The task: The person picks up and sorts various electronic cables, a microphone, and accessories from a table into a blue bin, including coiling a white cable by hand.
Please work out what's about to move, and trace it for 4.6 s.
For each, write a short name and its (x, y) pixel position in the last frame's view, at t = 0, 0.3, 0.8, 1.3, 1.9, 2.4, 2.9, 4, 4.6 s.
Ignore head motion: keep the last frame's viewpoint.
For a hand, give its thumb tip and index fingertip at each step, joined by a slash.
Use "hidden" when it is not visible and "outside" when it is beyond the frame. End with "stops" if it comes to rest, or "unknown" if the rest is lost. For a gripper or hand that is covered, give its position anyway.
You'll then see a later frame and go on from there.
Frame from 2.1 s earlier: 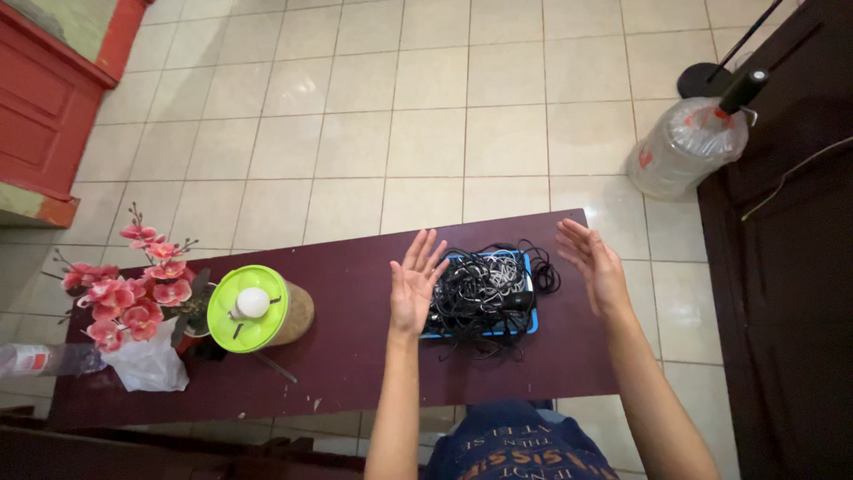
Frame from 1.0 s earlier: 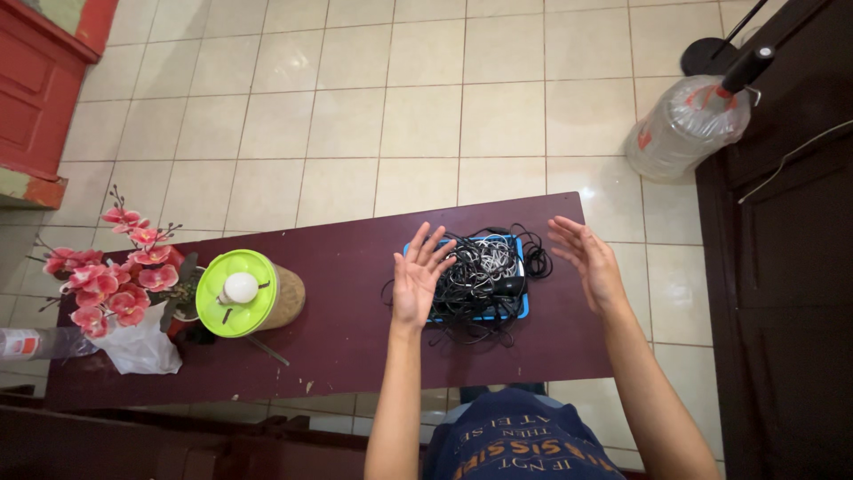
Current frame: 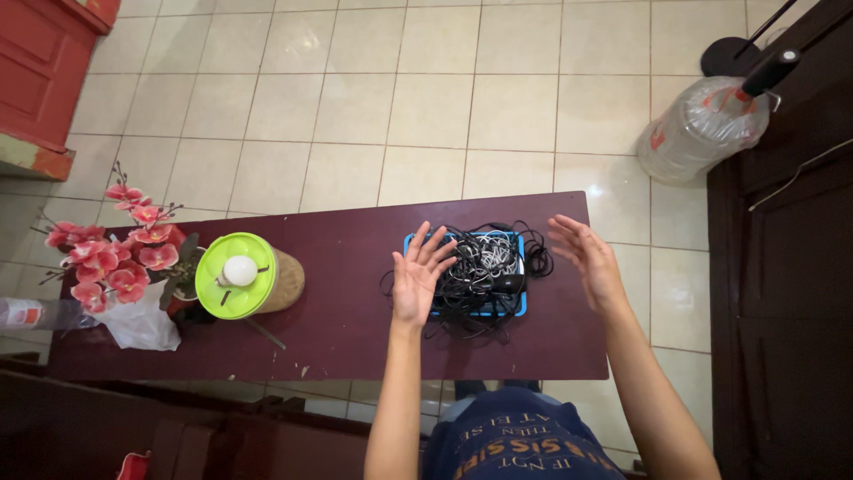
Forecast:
thin black cable bundle: (450, 280) (450, 280) (450, 280) (455, 264) (443, 261) (451, 260) (369, 251) (326, 237) (332, 268)
left hand: (392, 251)/(428, 224) (452, 265)/(451, 245) (448, 286)/(444, 268) (473, 290)/(463, 263) (416, 242)/(412, 226) (438, 245)/(433, 227) (294, 253)/(303, 241) (323, 265)/(305, 231) (340, 272)/(325, 250)
right hand: (584, 227)/(560, 218) (576, 231)/(557, 224) (584, 245)/(571, 238) (550, 261)/(540, 254) (520, 255)/(511, 240) (462, 283)/(451, 221) (448, 233)/(454, 245) (349, 222)/(330, 226) (424, 265)/(422, 258)

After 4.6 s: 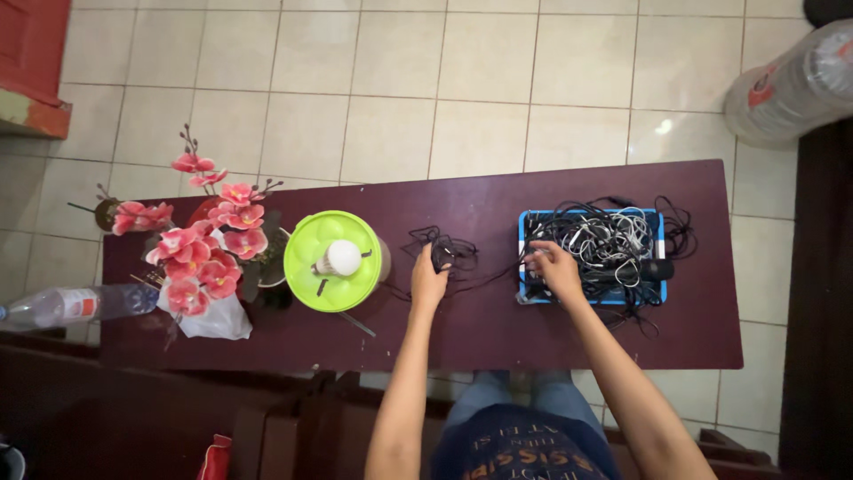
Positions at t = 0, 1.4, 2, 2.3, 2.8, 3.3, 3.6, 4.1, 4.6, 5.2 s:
thin black cable bundle: (444, 260) (442, 278) stops
long black audio cable: (600, 247) (600, 247) (594, 252) (600, 249) (612, 256) (609, 265) (561, 272) (501, 222) (460, 253) (453, 258)
left hand: (448, 263)/(432, 240) (547, 271)/(550, 233) (542, 276)/(549, 247) (530, 270)/(536, 245) (525, 267)/(531, 241) (599, 313)/(592, 233) (559, 258)/(559, 241) (468, 224)/(471, 225) (466, 264)/(453, 230) (449, 265)/(440, 241)
right hand: (538, 254)/(532, 246) (623, 279)/(633, 258) (613, 284)/(610, 276) (608, 278)/(609, 269) (628, 267)/(624, 263) (596, 278)/(586, 262) (571, 292)/(552, 276) (553, 233)/(547, 229) (506, 240)/(501, 231) (513, 264)/(502, 245)

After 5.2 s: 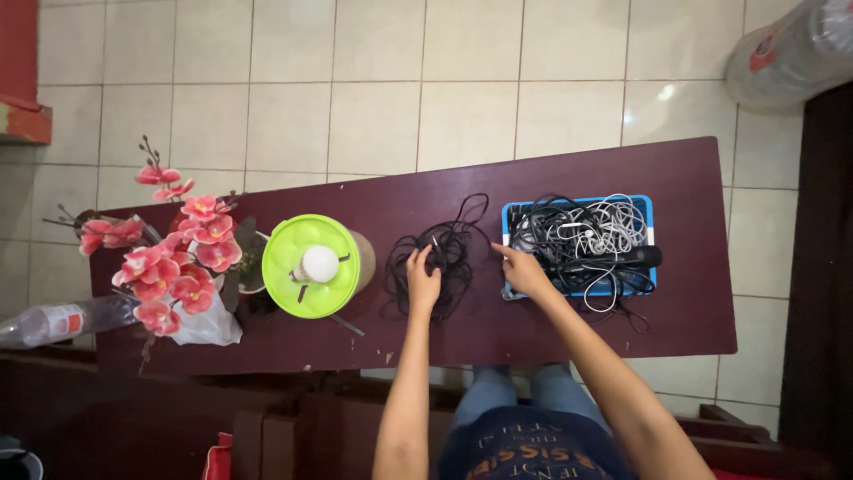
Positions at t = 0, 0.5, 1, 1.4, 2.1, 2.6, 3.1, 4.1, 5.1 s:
black microphone: (610, 261) (610, 261) (610, 261) (632, 268) (643, 266) (613, 268) (637, 265) (630, 222) (573, 212)
tangled white earphones: (609, 228) (609, 228) (609, 228) (609, 228) (609, 228) (609, 228) (596, 248) (588, 268) (554, 281)
grey cable bundle: hidden hidden hidden hidden hidden hidden hidden (622, 270) (575, 241)
left hand: (439, 266)/(428, 242) (532, 267)/(533, 241) (576, 288)/(580, 260) (563, 274)/(564, 267) (596, 267)/(602, 261) (543, 253)/(549, 245) (567, 291)/(555, 251) (573, 274)/(565, 225) (532, 284)/(516, 222)
right hand: (505, 263)/(493, 243) (638, 259)/(632, 241) (649, 268)/(645, 252) (651, 269)/(647, 253) (649, 268)/(658, 255) (610, 257)/(632, 247) (646, 266)/(693, 213) (646, 238)/(654, 207) (589, 249)/(592, 244)

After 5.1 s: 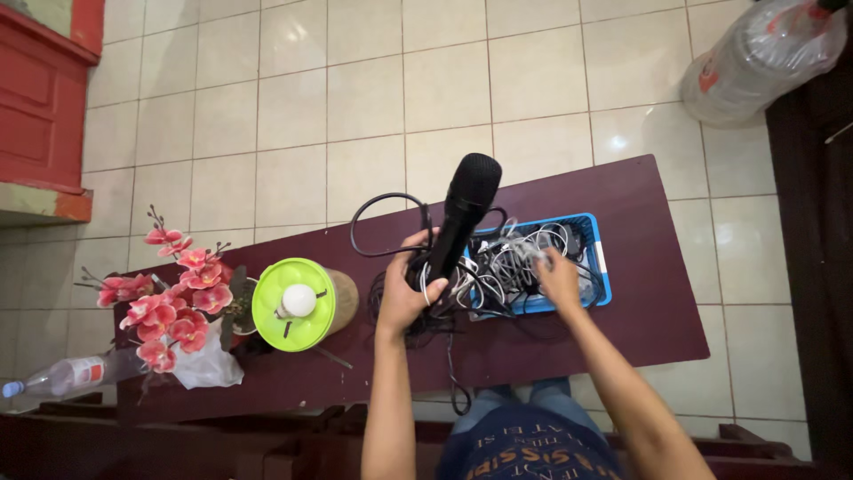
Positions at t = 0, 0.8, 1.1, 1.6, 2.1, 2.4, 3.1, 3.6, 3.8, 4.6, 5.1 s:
black microphone: (461, 216) (387, 236) (381, 251) (379, 263) (383, 260) (389, 257) stops
tangled white earphones: (469, 280) (417, 280) (421, 282) (414, 273) (405, 277) (402, 289) stops
grey cable bundle: (526, 253) (474, 246) (449, 253) (517, 252) (517, 252) (517, 252) (517, 252) (517, 252) (511, 251) (507, 235) (447, 251)
left hand: (447, 283)/(432, 233) (399, 277)/(371, 258) (403, 287)/(374, 276) (404, 294)/(376, 288) (402, 301)/(376, 288) (410, 309)/(379, 299) (448, 298)/(432, 267) (478, 307)/(465, 288) (492, 311)/(482, 300) (481, 306)/(470, 291) (432, 292)/(439, 281)
right hand: (537, 259)/(541, 254) (477, 260)/(473, 256) (442, 278)/(444, 271) (421, 299)/(424, 285) (408, 303)/(409, 279) (414, 304)/(414, 286) (505, 265)/(522, 239) (507, 275)/(507, 235) (516, 263)/(515, 233) (534, 242)/(531, 222) (483, 257)/(474, 239)

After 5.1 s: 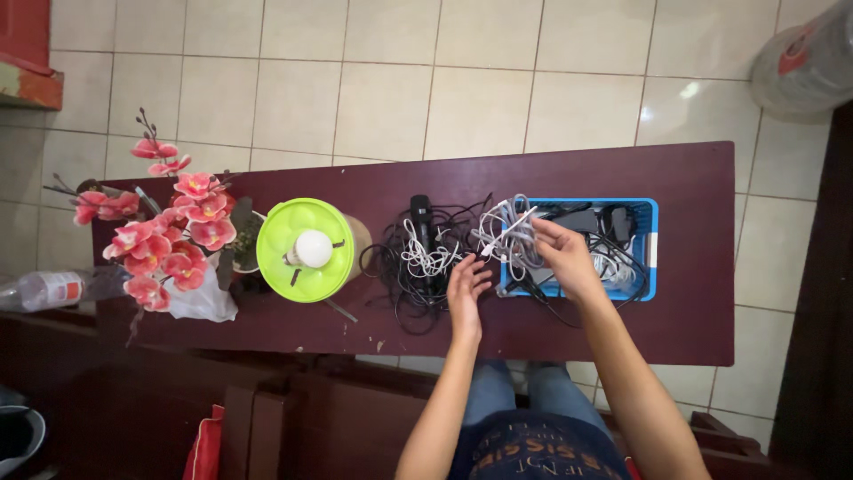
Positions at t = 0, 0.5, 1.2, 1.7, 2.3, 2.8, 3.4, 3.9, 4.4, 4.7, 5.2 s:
grey cable bundle: (508, 236) (496, 258) (433, 251) (421, 246) (455, 213) stops
short folded black cable: (528, 281) (528, 281) (528, 281) (528, 281) (522, 269) (520, 277) (522, 271) (453, 246) (381, 239) (393, 240) hidden
left hand: (466, 268)/(473, 257) (459, 264)/(476, 249) (437, 265)/(423, 249) (424, 264)/(398, 257) (453, 284)/(440, 259) (459, 287)/(453, 263) (528, 295)/(490, 244) (454, 248)/(458, 243) (396, 255)/(380, 228) (418, 258)/(383, 222) (451, 266)/(425, 230)
right hand: (535, 242)/(527, 220) (515, 264)/(507, 246) (445, 273)/(453, 249) (447, 278)/(446, 262) (514, 276)/(533, 262) (522, 300)/(524, 277) (527, 269)/(528, 277) (528, 242)/(520, 227) (488, 267)/(490, 241) (467, 274)/(469, 251) (466, 270)/(473, 245)

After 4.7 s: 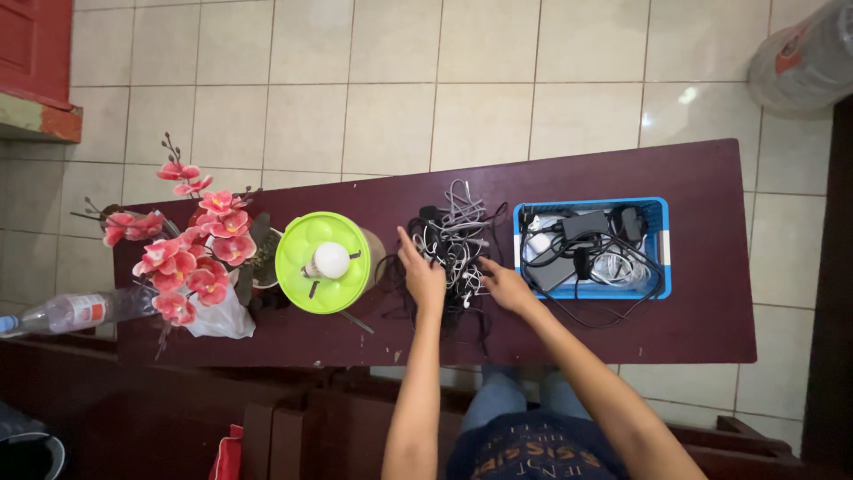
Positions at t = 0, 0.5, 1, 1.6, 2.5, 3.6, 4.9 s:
black power adapter with cord: (585, 225) (585, 225) (585, 225) (574, 233) (572, 246) (678, 230) (681, 262)
coiled white cable: (620, 268) (620, 268) (620, 268) (620, 268) (620, 268) (659, 281) (670, 296)
left hand: (432, 263)/(398, 229) (465, 271)/(438, 236) (491, 274)/(479, 240) (548, 272)/(547, 240) (533, 280)/(532, 249) (629, 288)/(621, 253) (578, 287)/(577, 268)
right hand: (481, 279)/(482, 256) (479, 275)/(486, 249) (539, 257)/(538, 240) (587, 247)/(593, 218) (568, 266)/(570, 228) (681, 232)/(698, 216) (696, 257)/(718, 237)

